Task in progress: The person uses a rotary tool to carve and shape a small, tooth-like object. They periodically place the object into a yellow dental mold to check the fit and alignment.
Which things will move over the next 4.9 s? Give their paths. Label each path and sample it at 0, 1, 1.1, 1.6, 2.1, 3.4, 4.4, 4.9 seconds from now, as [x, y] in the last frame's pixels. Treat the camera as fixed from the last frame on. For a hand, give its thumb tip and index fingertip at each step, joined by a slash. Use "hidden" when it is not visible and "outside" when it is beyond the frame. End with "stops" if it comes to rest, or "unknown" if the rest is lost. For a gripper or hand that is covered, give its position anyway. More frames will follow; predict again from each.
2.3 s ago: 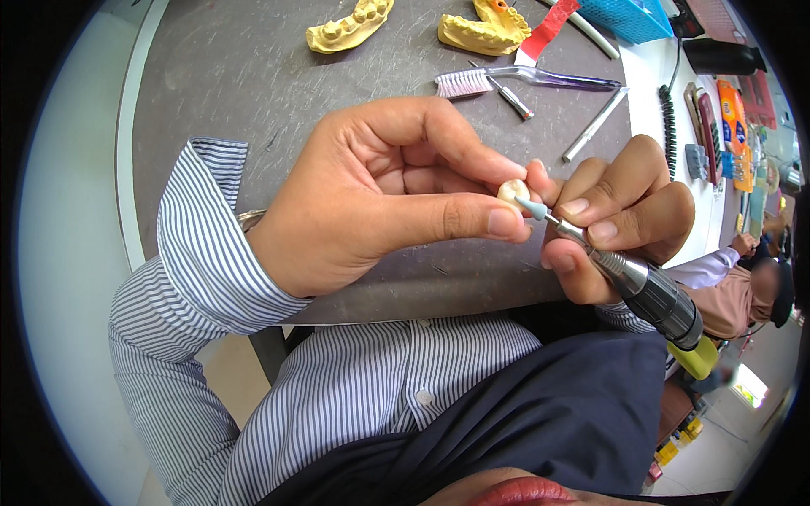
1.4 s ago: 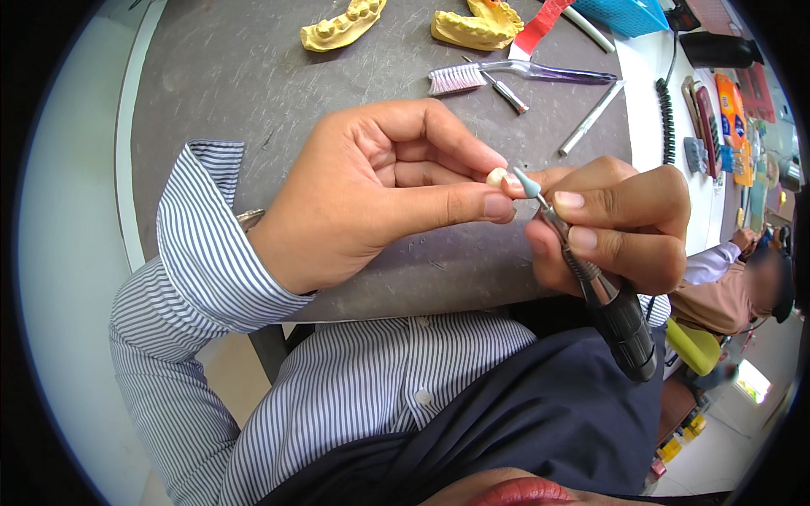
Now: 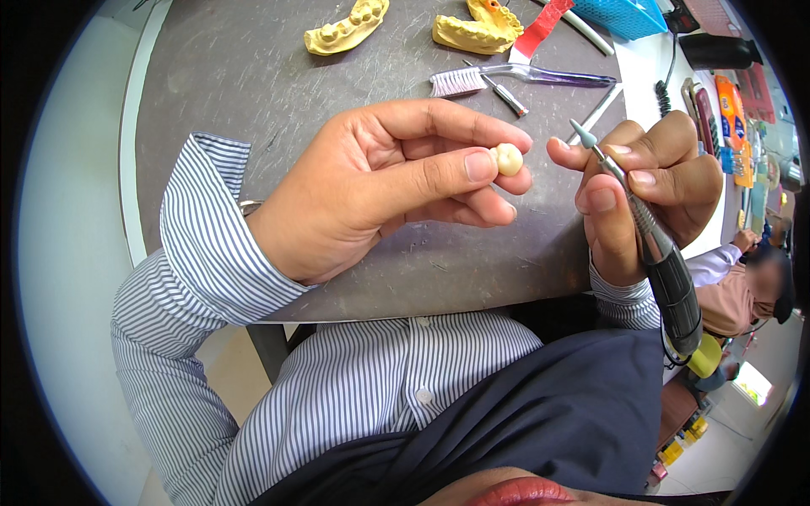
small ivory dental crown: [508, 159] [503, 152] [502, 152] [507, 163] [507, 167] [517, 174] [515, 186] [502, 173]
black and silver rotary handpiece: [658, 250] [654, 242] [654, 242] [639, 243] [637, 239] [637, 238] [635, 256] [598, 280]
left hand: [482, 151]/[515, 134] [483, 149]/[512, 135] [484, 147]/[512, 131] [484, 169]/[514, 142] [486, 167]/[516, 150] [488, 169]/[523, 157] [485, 180]/[520, 167] [490, 179]/[517, 151]
right hand: [598, 178]/[641, 173] [601, 183]/[641, 175] [601, 183]/[641, 175] [568, 216]/[620, 196] [553, 218]/[614, 193] [554, 228]/[618, 197] [556, 236]/[619, 209] [550, 213]/[608, 218]

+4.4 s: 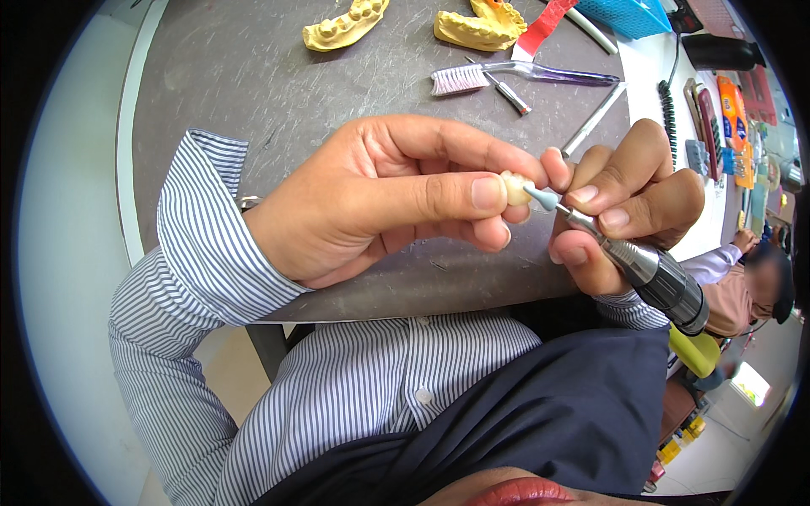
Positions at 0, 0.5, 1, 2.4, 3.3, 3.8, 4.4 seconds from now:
small ivory dental crown: [516, 188] [503, 174] [507, 175] [521, 176] [515, 185] [513, 178] [503, 173]
black and silver rotary handpiece: [638, 263] [601, 287] [618, 278] [645, 225] [641, 233] [660, 226] [625, 289]
left hand: [486, 183]/[522, 169] [490, 182]/[518, 152] [486, 179]/[514, 151] [491, 168]/[511, 154] stops
right hand: [558, 241]/[623, 214] [552, 217]/[612, 224] [569, 196]/[619, 204] [567, 217]/[621, 186] [557, 230]/[614, 196] [594, 203]/[639, 179] [554, 206]/[615, 207]

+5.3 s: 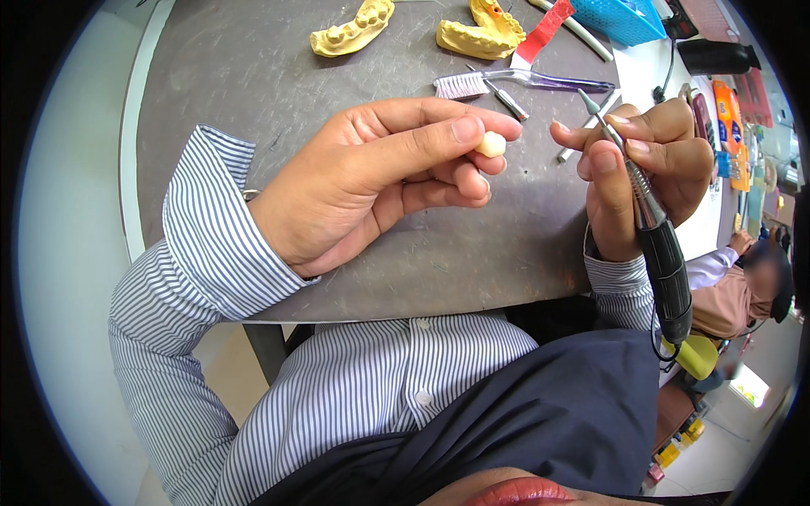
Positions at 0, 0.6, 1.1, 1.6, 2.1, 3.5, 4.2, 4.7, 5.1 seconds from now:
small ivory dental crown: [491, 144] [461, 41] [426, 34] [436, 67] [433, 78] [450, 83] [449, 92] [469, 133] [468, 128]
black and silver rotary handpiece: [653, 225] [692, 186] [704, 163] [652, 170] [565, 151] [668, 183] stops
left hand: [470, 114]/[506, 127] [440, 43]/[476, 27] [394, 26]/[438, 15] [390, 56]/[462, 38] [390, 64]/[458, 48] [424, 72]/[445, 48] [424, 97]/[436, 63] [435, 140]/[453, 105] [427, 135]/[445, 101]
right hand: [607, 142]/[634, 143] [627, 127]/[638, 144] [659, 123]/[684, 110] [631, 164]/[677, 157] [561, 146]/[578, 113] [469, 103]/[458, 57] [464, 113]/[478, 84] [484, 148]/[510, 113] [490, 149]/[527, 104]

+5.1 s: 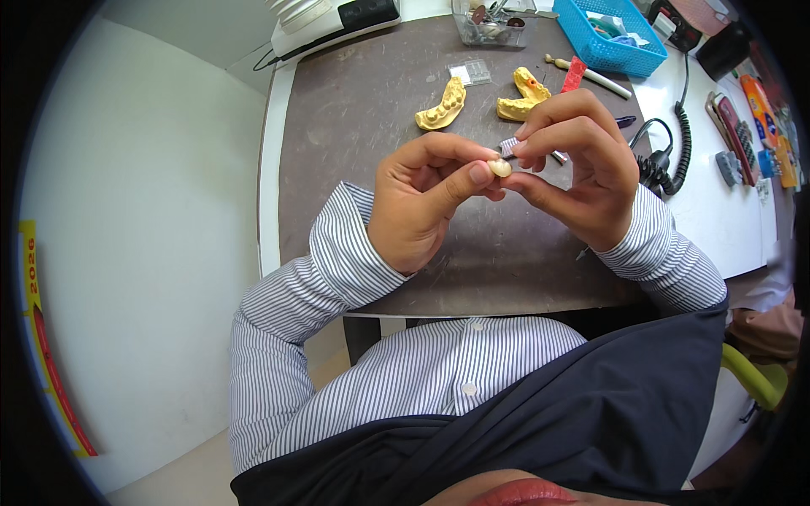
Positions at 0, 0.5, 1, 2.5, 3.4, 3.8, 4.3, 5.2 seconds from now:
small ivory dental crown: [500, 167] [501, 166] [499, 168] [520, 183] [527, 194] [510, 201] [451, 207] [470, 200]
black and silver rotary handpiece: [642, 172] [642, 172] [642, 172] [716, 255] hidden hidden [677, 195] [591, 178]
left hand: [478, 173]/[487, 154] [485, 178]/[497, 148] [485, 178]/[495, 152] [504, 191]/[524, 163] [504, 199]/[527, 176] [493, 208]/[513, 185] [431, 220]/[448, 197] [453, 214]/[469, 186]
right hand: [518, 178]/[525, 147] [520, 176]/[523, 150] [574, 144]/[600, 113] [720, 255]/[718, 222] unknown

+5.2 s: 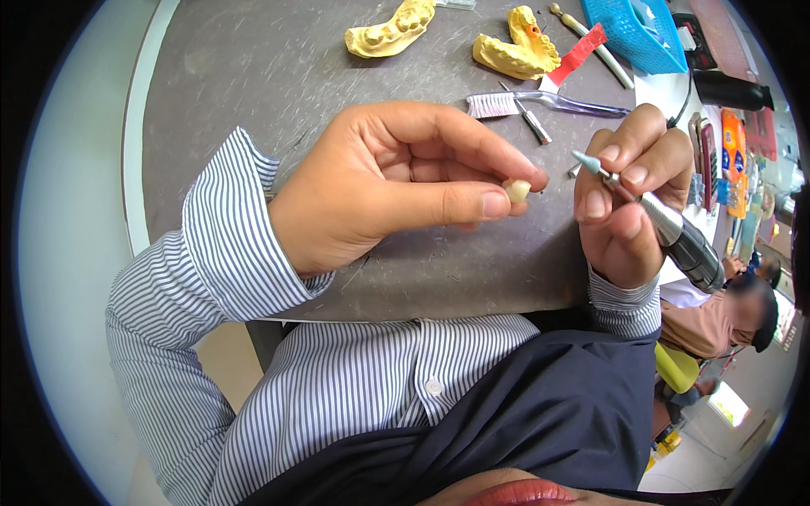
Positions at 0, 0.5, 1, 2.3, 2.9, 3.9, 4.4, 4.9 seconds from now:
black and silver rotary handpiece: [666, 224] [635, 246] [634, 248] [631, 250] [631, 251] [630, 250] [631, 250] [645, 231]
left hand: [489, 203]/[515, 169] [488, 189]/[505, 159] [494, 191]/[510, 162] [496, 199]/[512, 169] [496, 199]/[514, 169] [499, 195]/[516, 166] [501, 195]/[517, 165] [504, 188]/[524, 161]
right hand: [620, 221]/[634, 182] [573, 234]/[619, 209] [564, 234]/[612, 208] [558, 243]/[609, 217] [560, 241]/[613, 218] [557, 242]/[611, 217] [560, 242]/[611, 215] [593, 219]/[631, 195]

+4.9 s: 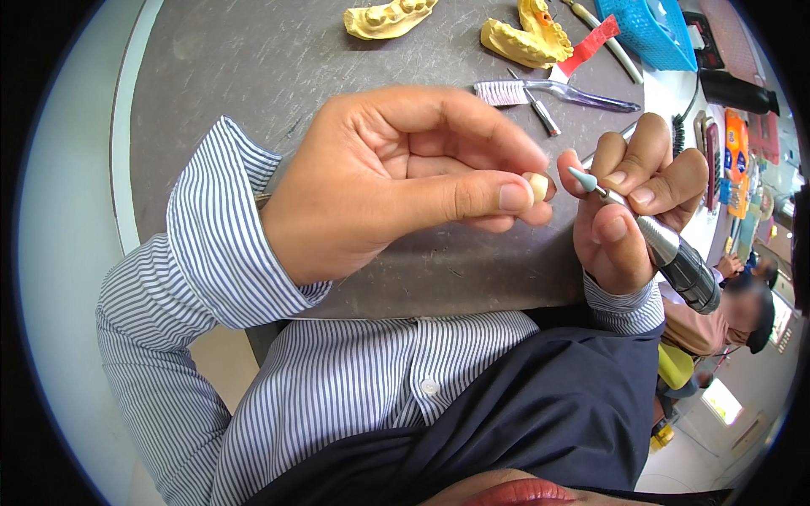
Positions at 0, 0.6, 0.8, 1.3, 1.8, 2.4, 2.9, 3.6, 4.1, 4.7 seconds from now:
black and silver rotary handpiece: [661, 243] [656, 243] [651, 246] [638, 252] [654, 233] [646, 254] [636, 257] [639, 246] [637, 246] [637, 253]
left hand: [508, 188]/[531, 158] [496, 200]/[530, 149] [495, 203]/[527, 154] [494, 198]/[519, 158] [494, 203]/[525, 160] [506, 192]/[535, 157] [505, 192]/[527, 152] stops
right hand: [605, 227]/[646, 201] [601, 225]/[643, 199] [593, 228]/[638, 201] [566, 232]/[620, 208] [598, 209]/[639, 189] [582, 240]/[632, 216] [562, 241]/[623, 216] [567, 234]/[622, 207] [566, 243]/[622, 209] [563, 248]/[623, 219]

